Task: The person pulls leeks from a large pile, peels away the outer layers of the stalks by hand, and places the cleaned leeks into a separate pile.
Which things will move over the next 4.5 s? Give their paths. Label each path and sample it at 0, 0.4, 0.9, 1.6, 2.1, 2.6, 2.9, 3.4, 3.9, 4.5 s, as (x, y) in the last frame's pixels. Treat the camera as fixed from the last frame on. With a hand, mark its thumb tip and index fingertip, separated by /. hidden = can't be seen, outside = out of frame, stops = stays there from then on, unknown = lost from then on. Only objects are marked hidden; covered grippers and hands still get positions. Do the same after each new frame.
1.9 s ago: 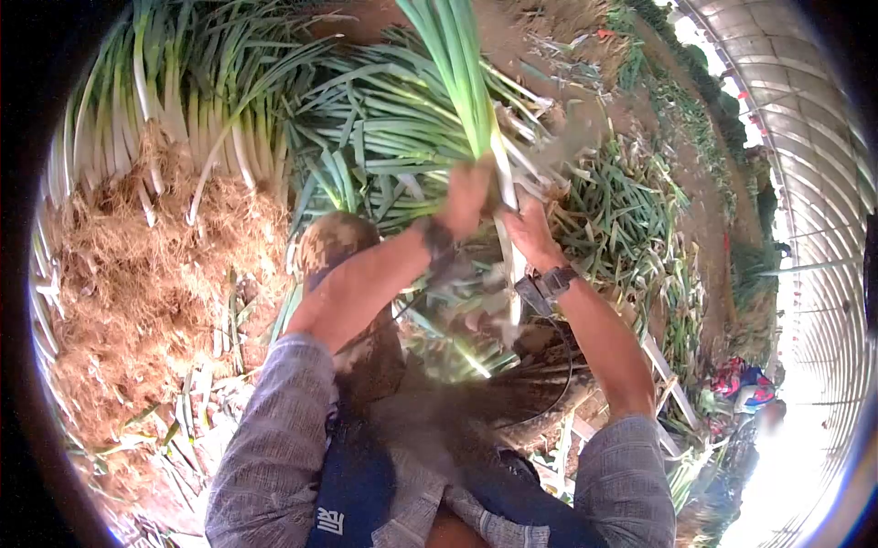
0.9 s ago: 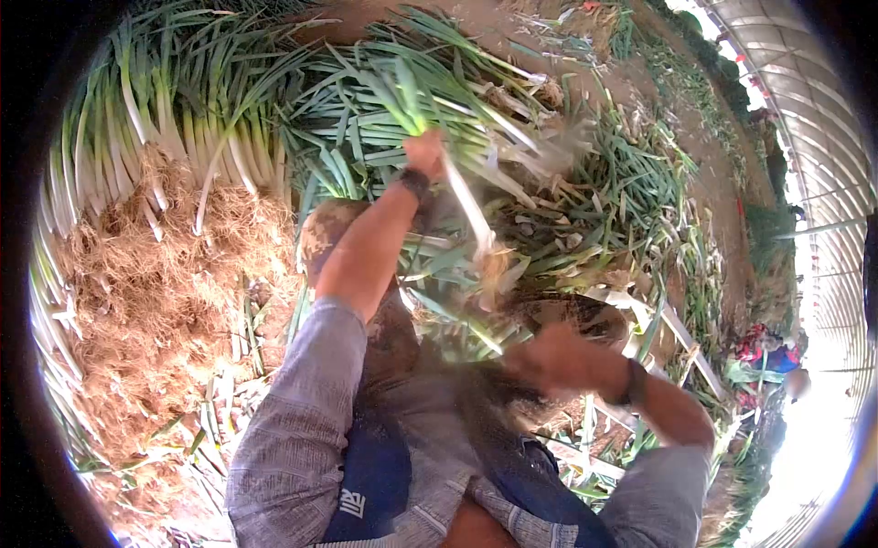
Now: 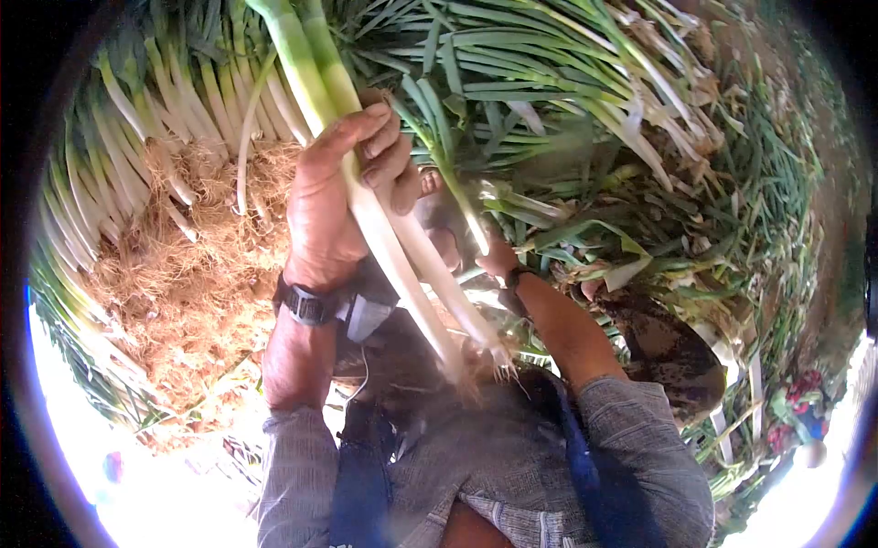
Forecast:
bunch of leeks: (351, 148) (407, 154) (570, 177) (548, 92) (591, 104) (572, 77) (566, 62) (557, 66) (555, 85) (565, 81)
single leek: (453, 185) (508, 157) (640, 169) hidden hidden hidden hidden hidden hidden hidden
handful of leeks: hidden hidden hidden hidden (626, 118) (626, 118) (626, 118) (626, 118) (630, 112) (659, 94)
left hand: (375, 108)/(390, 102) (439, 112)/(444, 113) (587, 149)/(635, 174) (574, 58)/(575, 70) (631, 139)/(607, 120) (600, 88)/(594, 108) (597, 70)/(585, 87) (589, 72)/(582, 92) (588, 87)/(579, 103) (597, 80)/(595, 99)
right hand: (477, 247)/(485, 213) (523, 224)/(517, 207) (599, 290)/(569, 251) (655, 372)/(648, 357) (663, 125)/(682, 103) (666, 176)/(667, 173) (765, 209)/(770, 200) (636, 126)/(652, 107) (643, 150)/(651, 129) (761, 204)/(766, 193)

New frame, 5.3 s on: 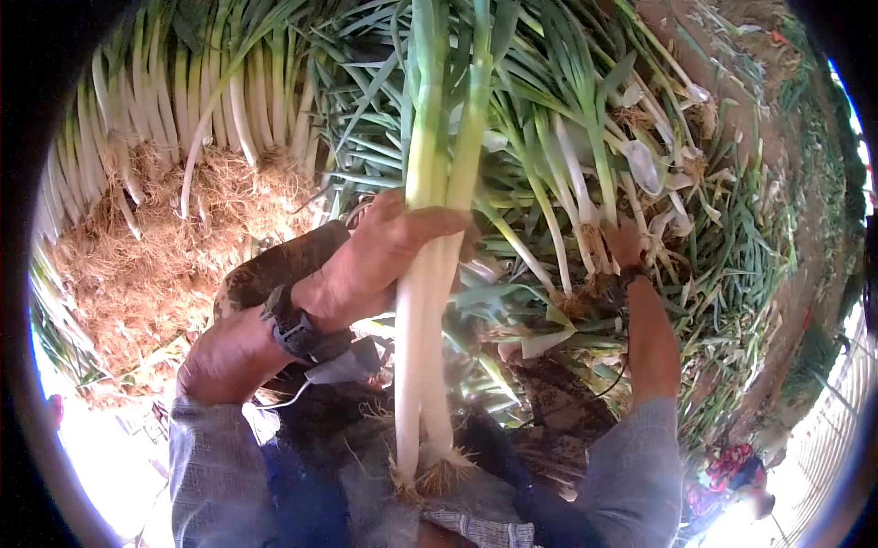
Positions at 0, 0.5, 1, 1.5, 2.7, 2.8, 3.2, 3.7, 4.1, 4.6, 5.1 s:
bunch of leeks: (438, 205) (442, 206) (431, 216) (427, 267) (371, 256) (366, 235) (438, 287) (462, 339) (471, 350) (474, 328) (460, 354)
handful of leeks: (576, 164) (561, 145) (547, 231) (532, 247) outside hidden outside outside hidden hidden hidden
left hand: (467, 218)/(472, 228) (479, 239)/(475, 231) (457, 234)/(474, 231) (458, 300)/(457, 289) (383, 240)/(394, 240) (377, 227)/(387, 223) (441, 306)/(458, 292) (481, 348)/(502, 338) (496, 329)/(507, 317) (481, 340)/(493, 329) (480, 324)/(489, 308)
right hand: (606, 217)/(615, 215) (557, 175)/(569, 171) (578, 269)/(586, 274) (541, 227)/(556, 216) (509, 434)/(518, 411) (549, 481)/(556, 446) (479, 373)/(482, 352) (448, 410)/(456, 398) (447, 472)/(462, 456) (493, 486)/(511, 465) (454, 454)/(468, 433)

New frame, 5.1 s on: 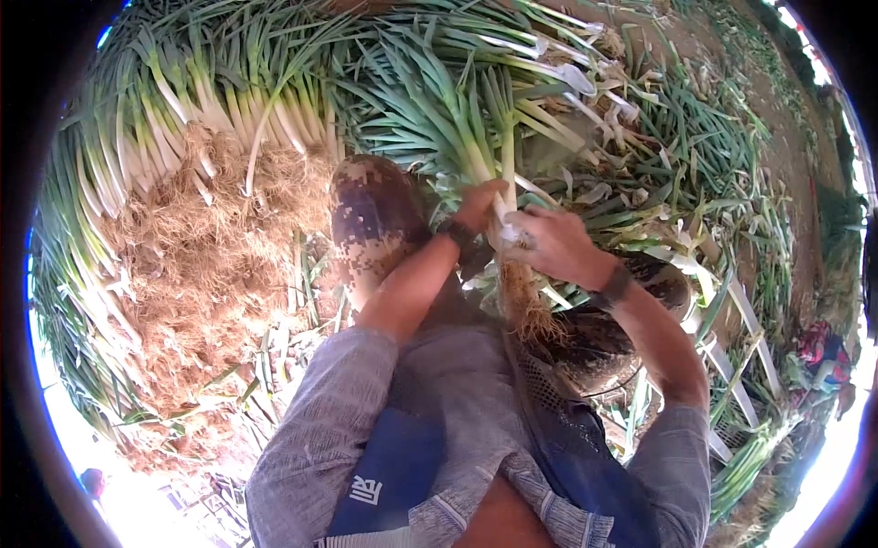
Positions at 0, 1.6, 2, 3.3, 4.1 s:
bunch of leeks: (494, 189) (546, 151) outside (74, 192) hidden
left hand: (505, 194)/(507, 181) (485, 264)/(468, 175) (144, 71)/(179, 2) (98, 174)/(76, 189) (491, 186)/(497, 170)
right hand: (519, 242)/(523, 221) (585, 138)/(586, 106) unknown

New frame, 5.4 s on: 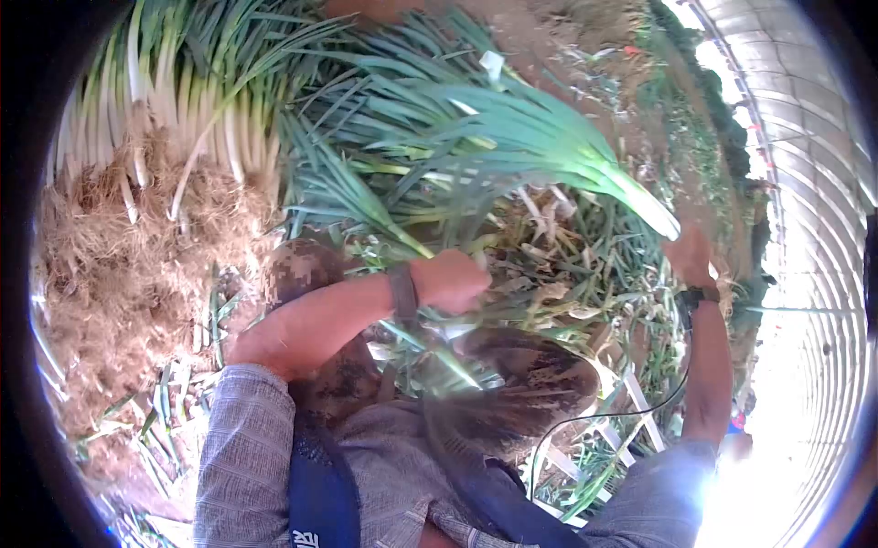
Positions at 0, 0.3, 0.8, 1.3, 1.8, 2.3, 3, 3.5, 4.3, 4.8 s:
bunch of leeks: (624, 189) (622, 206) (464, 187) (459, 162) (441, 153) (449, 176) (441, 189) (382, 188) (387, 216) (389, 253)
single leek: (401, 234) (401, 234) (401, 234) (401, 234) (401, 234) (401, 234) (401, 236) (401, 237) (604, 212) (398, 242)
left hand: (472, 299)/(464, 288) (545, 269)/(530, 259) (489, 200)/(481, 176) (468, 170)/(470, 153) (461, 149)/(459, 139) (464, 185)/(458, 173) (457, 208)/(458, 199) (398, 197)/(401, 205) (407, 247)/(401, 237) (417, 262)/(414, 274)
right hand: (664, 234)/(673, 211) (609, 254)/(621, 242) (495, 294)/(483, 296) (614, 354)/(629, 328) (496, 326)/(486, 321) (601, 364)/(630, 343) (449, 316)/(456, 286) (460, 264)/(459, 256) (593, 253)/(595, 256) (405, 280)/(410, 268)

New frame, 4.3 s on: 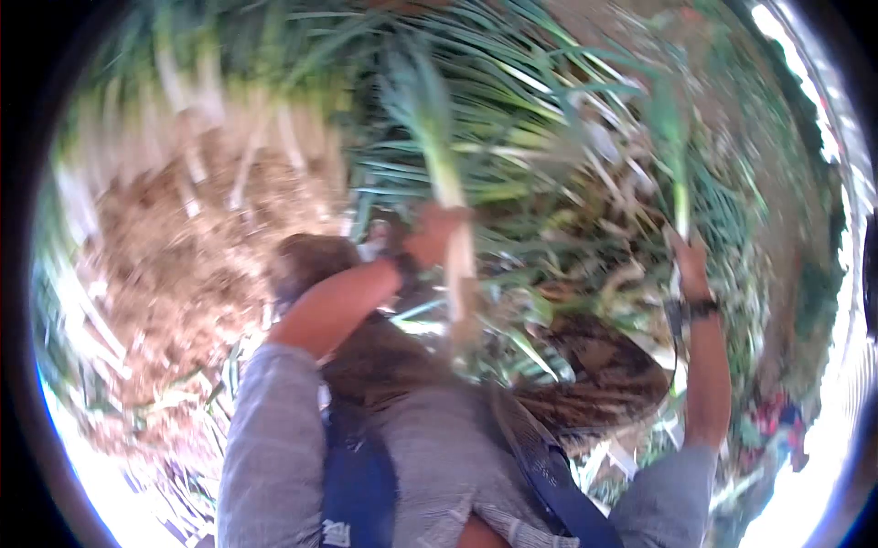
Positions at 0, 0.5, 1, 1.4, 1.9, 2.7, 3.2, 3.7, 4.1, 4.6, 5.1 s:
bunch of leeks: (449, 192) (451, 231) (450, 213) (453, 293) (431, 261) (103, 84) (101, 87) (106, 103) (110, 84) (105, 91) (108, 94)
single leek: (680, 185) (446, 237) hidden hidden hidden hidden hidden hidden hidden hidden hidden
left hand: (471, 223)/(466, 213) (480, 238)/(478, 251) (466, 232)/(475, 221) (452, 329)/(440, 306) (378, 354)/(361, 302) (116, 98)/(110, 117) (113, 118)/(89, 100) (113, 113)/(97, 107) (118, 107)/(102, 100) (121, 111)/(97, 105) (127, 132)/(102, 103)
right hand: (670, 231)/(672, 234) (469, 257)/(476, 245) (502, 373)/(504, 367) (494, 256)/(471, 242) (475, 221)/(503, 145) (431, 244)/(437, 218) (452, 297)/(456, 278) (448, 284)/(458, 273) (463, 274)/(470, 263) (472, 291)/(479, 280) (471, 288)/(479, 279)

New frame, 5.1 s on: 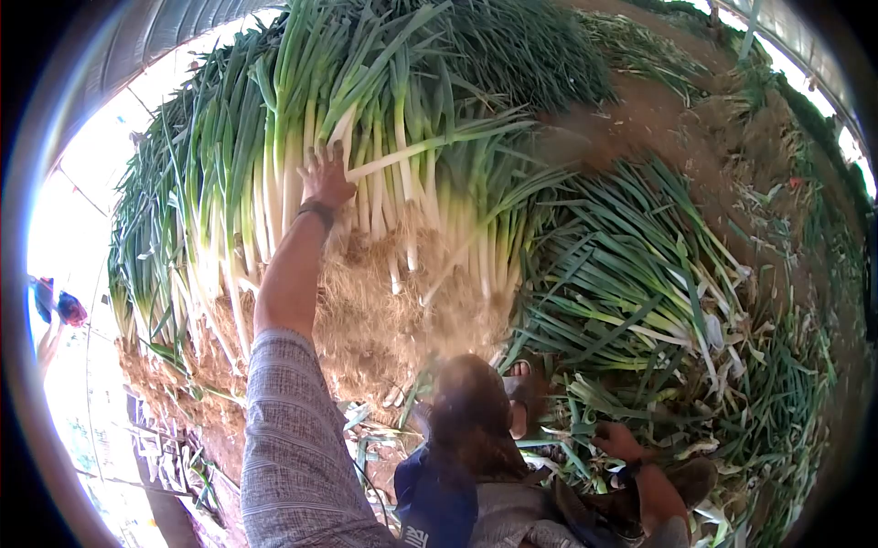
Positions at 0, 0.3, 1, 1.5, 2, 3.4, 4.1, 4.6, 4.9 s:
single leek: hidden hidden (641, 405) (635, 438) (746, 389) (710, 380) (689, 385) (629, 386) (637, 387)
left hand: (353, 182)/(334, 135) (389, 176)/(376, 141) (652, 370)/(650, 374) (652, 401)/(651, 399) (705, 413)/(711, 397) (716, 299)/(709, 279) (710, 296)/(720, 306) (655, 341)/(649, 356) (659, 330)/(653, 344)
right hand: (592, 438)/(599, 432) (600, 432)/(602, 428) (664, 397)/(666, 384) (655, 438)/(651, 421) (733, 395)/(742, 380) (735, 454)/(733, 443) (634, 480)/(637, 459) (604, 472)/(609, 458) (613, 473)/(612, 461)

